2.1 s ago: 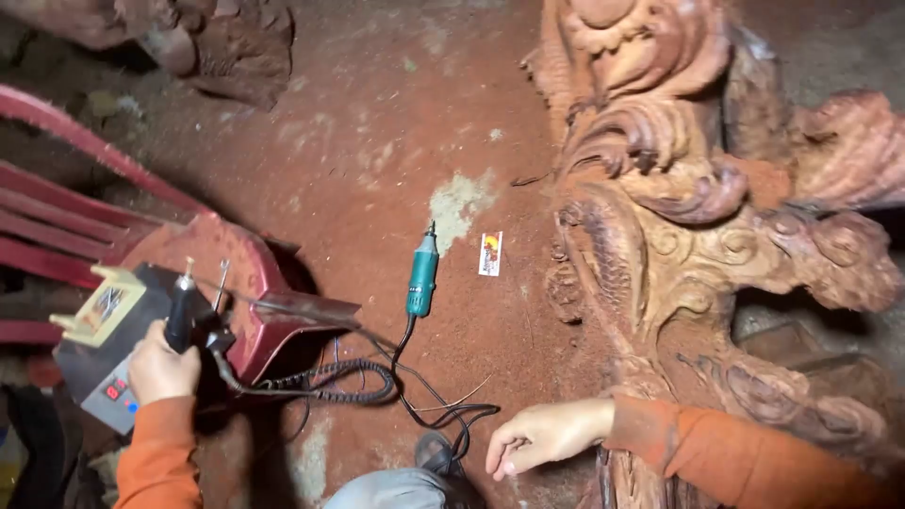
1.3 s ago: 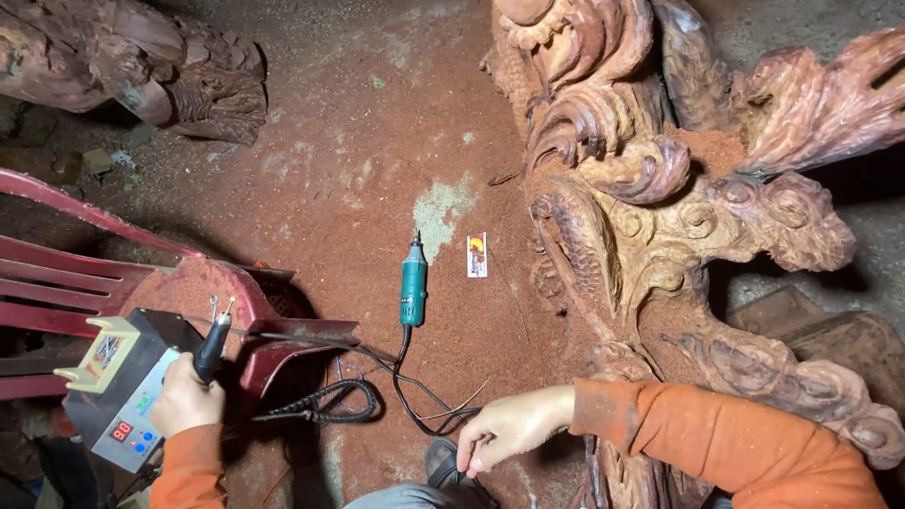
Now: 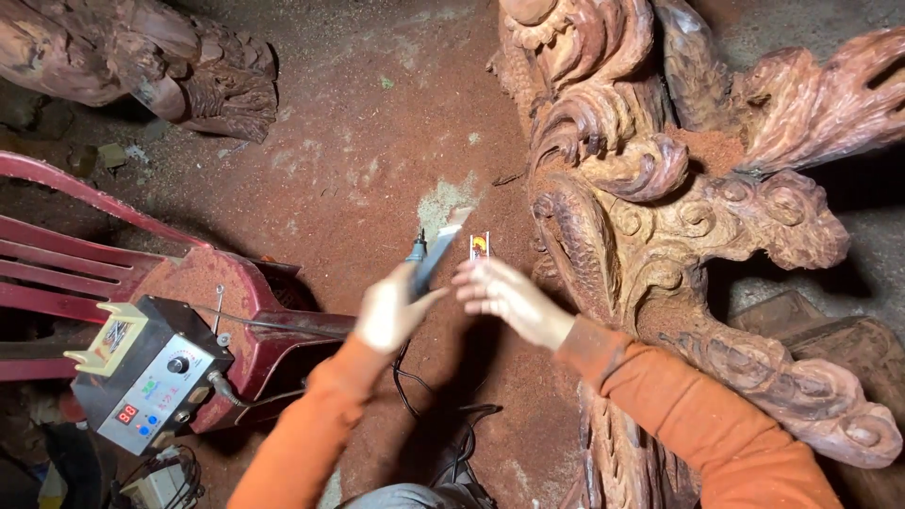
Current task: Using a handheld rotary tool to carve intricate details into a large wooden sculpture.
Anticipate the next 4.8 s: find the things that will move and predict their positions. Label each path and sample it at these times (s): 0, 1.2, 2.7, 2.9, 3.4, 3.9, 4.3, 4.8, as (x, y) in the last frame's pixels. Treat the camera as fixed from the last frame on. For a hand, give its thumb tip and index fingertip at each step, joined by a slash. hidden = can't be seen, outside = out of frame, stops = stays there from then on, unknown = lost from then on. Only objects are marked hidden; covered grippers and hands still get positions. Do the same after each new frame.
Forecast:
black rotary carving handpiece: (428, 263) (552, 187) (555, 184) (558, 184) stops
left hand: (447, 291)/(421, 270) (553, 204)/(542, 190) (559, 200)/(545, 185) (557, 203)/(543, 187) (557, 205)/(543, 188) (560, 205)/(544, 191) stops
right hand: (477, 268)/(459, 264) (570, 174)/(543, 181) (577, 173)/(549, 171) (578, 174)/(550, 173) (575, 176)/(548, 178) stops

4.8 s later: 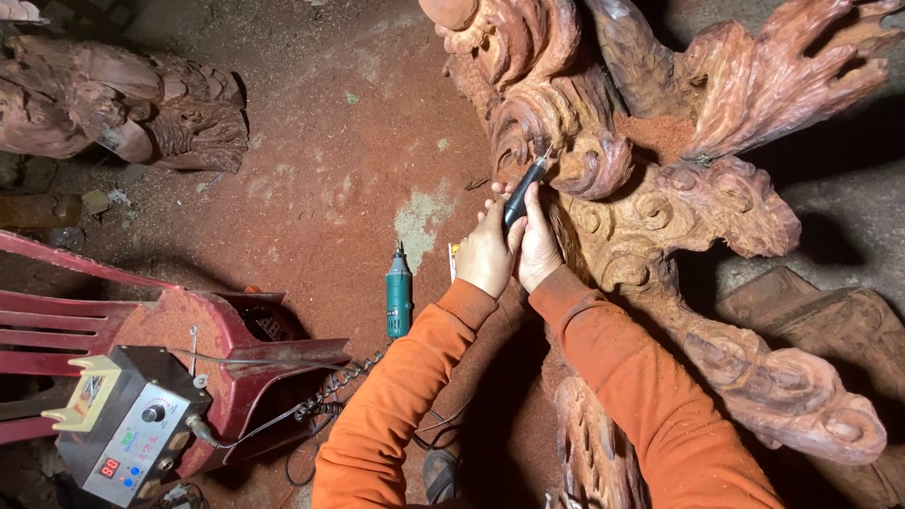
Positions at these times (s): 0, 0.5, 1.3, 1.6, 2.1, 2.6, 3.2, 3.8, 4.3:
right hand: (533, 184)/(507, 189) (530, 184)/(503, 192) (526, 182)/(501, 192) (530, 183)/(503, 194) (527, 183)/(501, 195) (527, 188)/(501, 199) (526, 182)/(500, 191) (534, 176)/(506, 183) (546, 175)/(517, 173)

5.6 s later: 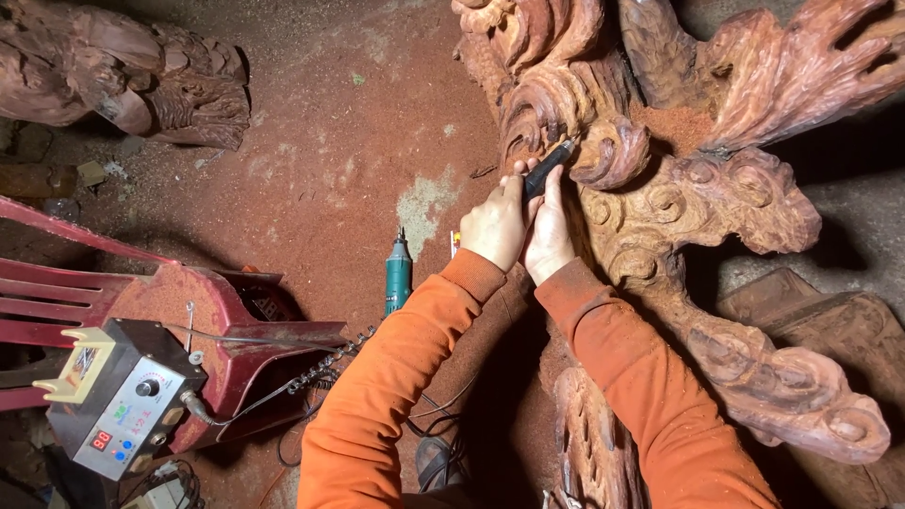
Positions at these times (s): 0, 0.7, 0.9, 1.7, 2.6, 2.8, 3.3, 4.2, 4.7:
black rotary carving handpiece: (539, 177) (533, 181) (536, 180) (533, 182) (528, 189) (523, 199) (568, 197) stops
left hand: (541, 202)/(518, 182) (536, 204)/(512, 189) (538, 204)/(516, 187) (534, 207)/(513, 189) (532, 219)/(515, 202) (529, 230)/(522, 209) (568, 225)/(561, 201) (553, 229)/(553, 194) (551, 226)/(554, 194)
right hand: (560, 165)/(529, 160) (552, 166)/(522, 164) (557, 166)/(527, 164) (551, 169)/(522, 169) (543, 174)/(516, 182) (516, 184)/(504, 202) (549, 185)/(581, 201) (571, 183)/(595, 204) (569, 183)/(593, 204)

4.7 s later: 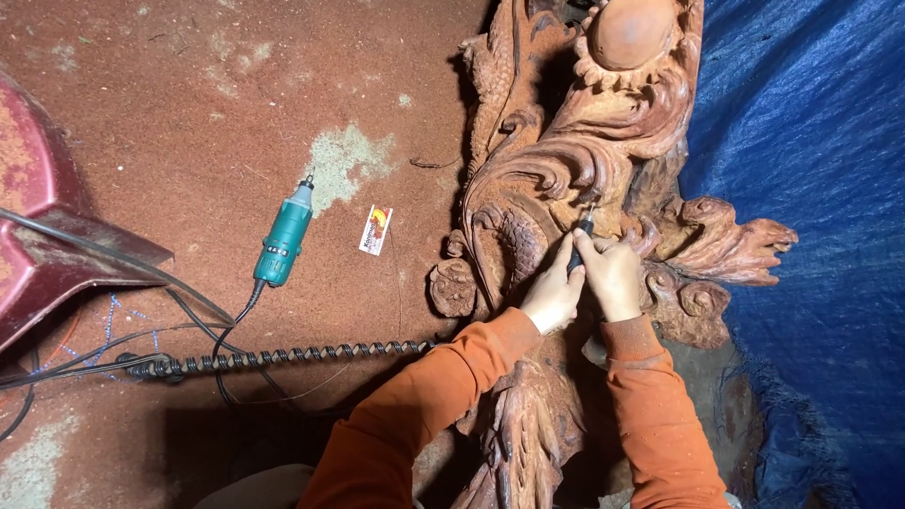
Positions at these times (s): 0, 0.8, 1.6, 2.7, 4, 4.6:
black rotary carving handpiece: (578, 246) (577, 239) (576, 240) (562, 237) (580, 222) (574, 226)
left hand: (580, 269)/(573, 240) (579, 261)/(571, 233) (578, 263)/(573, 227) (571, 262)/(566, 228) (580, 243)/(590, 207) (578, 249)/(583, 214)
right hand: (578, 236)/(577, 259) (579, 227)/(579, 255) (578, 231)/(574, 255) (559, 224)/(556, 252) (585, 207)/(558, 214) (580, 213)/(556, 224)

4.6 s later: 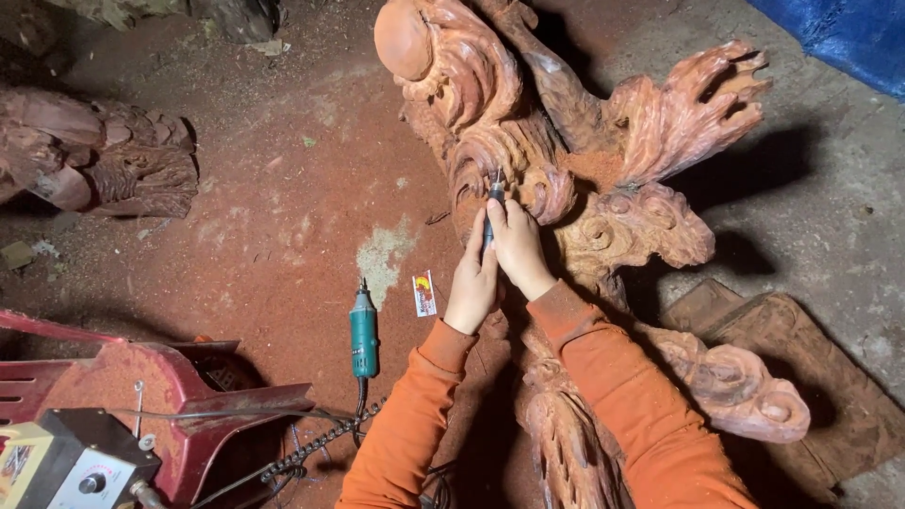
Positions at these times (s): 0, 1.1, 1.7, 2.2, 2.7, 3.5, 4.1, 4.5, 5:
black rotary carving handpiece: (492, 216) (507, 213) (508, 213) (509, 213) (508, 211) (510, 214) (510, 215) (511, 208) (510, 206)
left hand: (492, 240)/(483, 204) (509, 238)/(500, 200) (513, 240)/(499, 200) (516, 240)/(500, 198) (517, 241)/(498, 199) (515, 244)/(499, 201) (515, 245)/(499, 206) (513, 235)/(506, 193) (510, 234)/(505, 193)
right hand: (491, 201)/(493, 219) (499, 200)/(483, 209) (512, 200)/(491, 208) (519, 198)/(494, 206) (523, 197)/(496, 204) (533, 198)/(502, 203) (543, 197)/(509, 200) (533, 200)/(499, 205) (527, 196)/(490, 207)

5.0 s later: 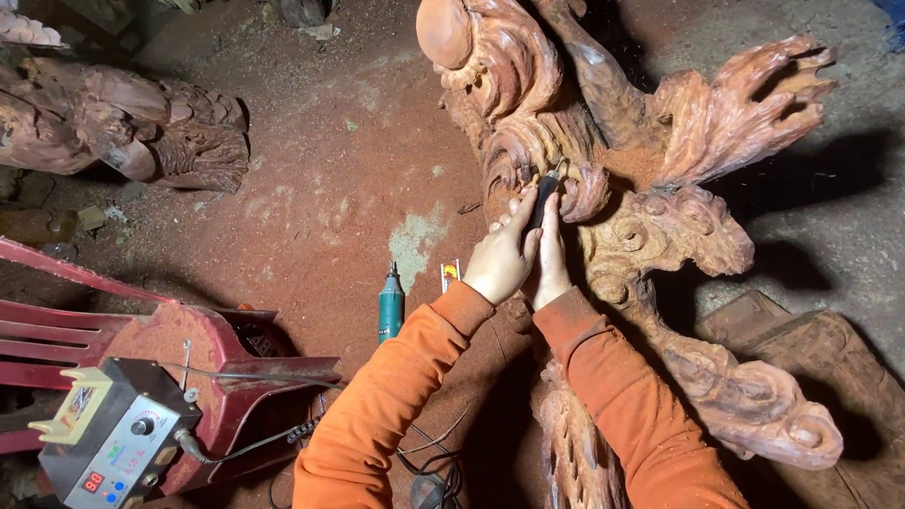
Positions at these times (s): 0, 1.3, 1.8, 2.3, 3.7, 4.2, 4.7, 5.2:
black rotary carving handpiece: (540, 205) (542, 199) (541, 205) (541, 206) (505, 170) (519, 167) (516, 163) (515, 161)
left hand: (538, 233)/(536, 190) (542, 231)/(534, 188) (539, 234)/(536, 192) (538, 236)/(533, 193) (522, 178)/(531, 149) (528, 179)/(536, 151) (507, 167)/(505, 155) (511, 178)/(513, 153)
right hand: (557, 196)/(518, 204) (566, 187)/(522, 202) (559, 189)/(518, 200) (553, 191)/(514, 199) (492, 173)/(510, 149) (543, 152)/(515, 140) (541, 140)/(505, 126) (536, 142)/(504, 130)

